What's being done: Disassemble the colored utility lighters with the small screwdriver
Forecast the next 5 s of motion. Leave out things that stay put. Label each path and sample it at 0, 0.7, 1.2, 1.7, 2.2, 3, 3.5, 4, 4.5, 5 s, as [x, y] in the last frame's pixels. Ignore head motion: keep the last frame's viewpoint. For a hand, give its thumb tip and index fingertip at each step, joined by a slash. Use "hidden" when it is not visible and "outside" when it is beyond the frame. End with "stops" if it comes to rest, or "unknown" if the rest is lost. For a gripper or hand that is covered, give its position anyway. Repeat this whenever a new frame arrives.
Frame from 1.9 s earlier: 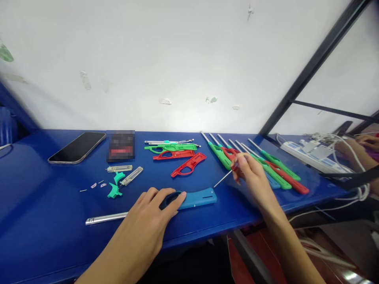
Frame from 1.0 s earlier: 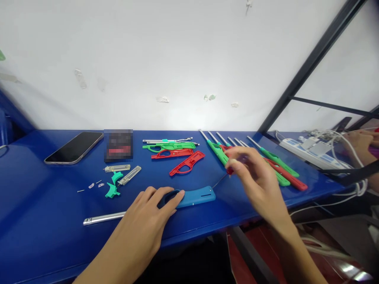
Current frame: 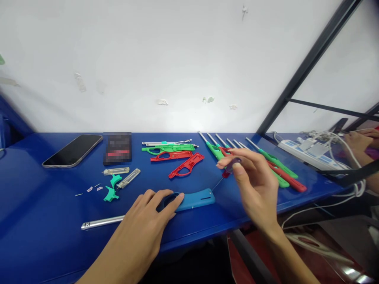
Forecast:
small red-handled screwdriver: [226, 174] [225, 171] [223, 176] [240, 173] [241, 194] [247, 175] [250, 180] [217, 170] [181, 159] [141, 147]
metal lighter tube with teal collar and wires: [120, 219] [119, 219] [119, 218] [120, 219] [120, 218] [126, 219] [125, 219] [124, 220] [129, 220] [123, 220]
left hand: [161, 211]/[184, 196] [157, 213]/[183, 195] [160, 211]/[184, 196] [161, 211]/[183, 195] [159, 214]/[183, 197] [165, 222]/[182, 198] [165, 223]/[182, 199] [161, 224]/[183, 199] [173, 218]/[182, 199] [168, 216]/[181, 199]
right hand: [233, 162]/[228, 155] [230, 161]/[226, 152] [228, 171]/[220, 165] [258, 165]/[251, 167] [204, 189]/[209, 199] [218, 191]/[204, 194] [214, 184]/[205, 194] unknown

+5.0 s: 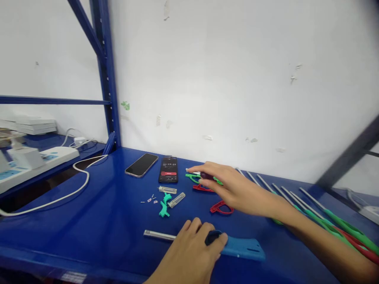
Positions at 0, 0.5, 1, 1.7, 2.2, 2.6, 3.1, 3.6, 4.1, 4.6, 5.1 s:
small red-handled screwdriver: [203, 175] [264, 222] [271, 217] stops
blue utility lighter body: [236, 247] [238, 247] [234, 247] [242, 251] [243, 251] [239, 236] [239, 233] [240, 232] [240, 232] [243, 235] [243, 236]
teal plastic trigger: hidden [224, 241] [228, 240] [235, 243] [232, 242] [229, 229] [230, 228] [230, 227] [230, 227] [233, 230] [233, 230]
metal lighter tube with teal collar and wires: [172, 237] [165, 238] [156, 231] [166, 230] [170, 218] [162, 224] [163, 229] [164, 228] [164, 229] [161, 238] [161, 238]
left hand: [213, 254]/[228, 239] [214, 252]/[221, 225] [195, 241]/[204, 239] [198, 246]/[214, 240] [187, 237]/[209, 233] [174, 234]/[200, 227] [177, 239]/[204, 230] [181, 239]/[205, 230] [181, 238]/[205, 230] [184, 243]/[207, 235] [187, 244]/[209, 237]
right hand: [197, 178]/[185, 172] [277, 229]/[269, 227] [236, 261]/[225, 236] [243, 263]/[237, 245] [250, 261]/[243, 233] [268, 245]/[258, 234] [278, 235]/[258, 221] [278, 238]/[257, 219] [280, 239]/[259, 220] [274, 237]/[258, 220] [274, 238]/[259, 220]

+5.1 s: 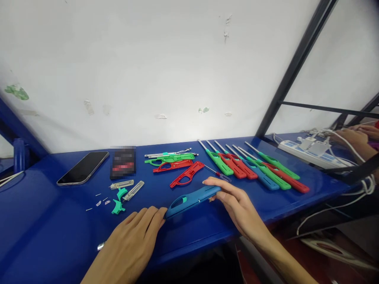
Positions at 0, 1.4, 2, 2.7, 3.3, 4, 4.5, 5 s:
blue utility lighter body: [192, 200] [193, 204] [184, 203] [187, 203] [184, 204] [185, 211] [191, 221] [193, 222]
blue lighter casing half: hidden hidden [184, 219] [184, 219] [185, 214] [194, 184] [199, 184] [199, 184]
teal plastic trigger: [184, 200] [185, 203] [173, 211] [177, 208] [174, 208] [178, 214] [184, 221] [184, 222]
clear fuel tank: hidden hidden hidden [199, 195] [196, 196] [197, 204] [204, 213] [206, 214]
metal lighter tube with teal collar and wires: [101, 246] [96, 253] [77, 254] [86, 248] [85, 244] [89, 243] [102, 244] [117, 238]
left hand: [141, 233]/[166, 215] [143, 236]/[165, 226] [138, 226]/[155, 215] [149, 219]/[158, 203] [146, 219]/[155, 204] [145, 221]/[159, 209] [142, 238]/[166, 220] [170, 218]/[180, 217]
right hand: [215, 191]/[204, 182] [213, 201]/[204, 193] [205, 199]/[197, 194] [204, 195]/[201, 202] [206, 195]/[201, 186] [207, 201]/[203, 191] [201, 220]/[195, 212] [201, 216]/[197, 214]

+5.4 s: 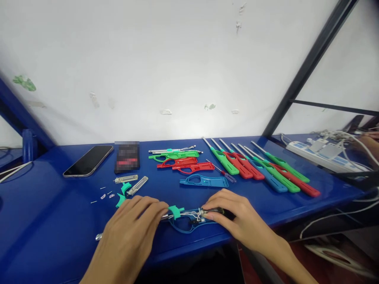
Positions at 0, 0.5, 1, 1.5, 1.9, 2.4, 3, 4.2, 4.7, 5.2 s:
blue utility lighter body: [195, 219] [197, 219] [200, 222] [201, 219] [203, 221] [204, 221] [205, 220] [198, 223] stops
teal plastic trigger: [175, 211] [139, 187] [134, 197] stops
clear fuel tank: [210, 211] [211, 211] [215, 217] [210, 208] [211, 207] [211, 204] [207, 208] [207, 201] [150, 169] [147, 171]
metal lighter tube with teal collar and wires: [163, 217] [147, 223] [141, 216] [140, 222] [141, 221] [142, 223] [137, 224] [146, 223] stops
left hand: [159, 209]/[167, 208] [143, 202]/[150, 190] [176, 222]/[190, 215] [180, 221]/[191, 207] [186, 211]/[192, 214] [182, 217]/[193, 213] [194, 216]/[194, 205] [165, 213]/[175, 212] [103, 192]/[110, 194] [154, 216]/[161, 208]
right hand: [206, 214]/[202, 213] [206, 214]/[202, 212] [210, 223]/[199, 211] [211, 211]/[203, 207] [213, 208]/[203, 205] [216, 202]/[207, 201] [212, 204]/[201, 204] [209, 204]/[198, 200] [144, 171]/[146, 169] [171, 185]/[171, 184]

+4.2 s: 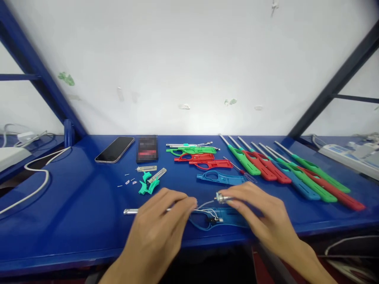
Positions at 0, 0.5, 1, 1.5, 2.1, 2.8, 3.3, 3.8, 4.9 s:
blue utility lighter body: [218, 218] [218, 218] [218, 218] [216, 217] [219, 217] [201, 197] [193, 186] stops
clear fuel tank: [227, 198] [168, 161] [165, 163] stops
metal lighter tube with teal collar and wires: [166, 210] [166, 210] [166, 210] [160, 210] [163, 211] [106, 186] [93, 177] [107, 186] [100, 195]
green utility lighter: [242, 159] [242, 159] [242, 159] [242, 159] [242, 159] [242, 159] [242, 159] [242, 159] [252, 164]
left hand: [186, 203]/[196, 203] [128, 178]/[133, 181] [175, 205]/[180, 198] [184, 211]/[190, 205] [185, 206]/[191, 211] [125, 177]/[125, 179] [104, 170]/[103, 174] [122, 176]/[121, 175] [119, 188]/[126, 176]
right hand: [230, 201]/[219, 195] [163, 163]/[165, 161] [192, 177]/[191, 177] [221, 224]/[215, 208] [221, 222]/[215, 206] [205, 202]/[206, 192] [241, 186]/[239, 187] [275, 170]/[272, 172] [268, 172]/[262, 152]

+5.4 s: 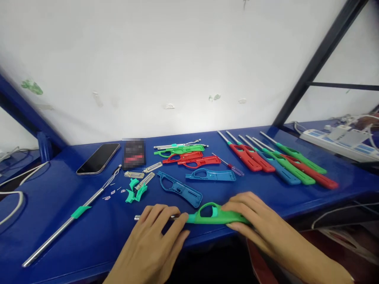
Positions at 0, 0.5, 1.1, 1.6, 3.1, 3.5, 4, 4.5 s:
small red-handled screwdriver: [230, 166] [230, 166] [230, 168] [235, 167] [235, 178] [231, 175] [223, 193] [221, 183]
green utility lighter: [213, 215] [210, 208] [209, 210] [184, 211] [188, 209] stops
left hand: [180, 228]/[189, 217] [170, 218]/[186, 212] [175, 220]/[185, 210] [140, 232]/[158, 214] [166, 227]/[192, 206] [165, 226]/[191, 205] stops
right hand: [228, 224]/[218, 214] [242, 167]/[234, 163] [238, 172]/[232, 168] [241, 173]/[239, 168] [240, 167]/[235, 160] [235, 162]/[229, 156] [227, 188]/[224, 183] [216, 176]/[217, 173]

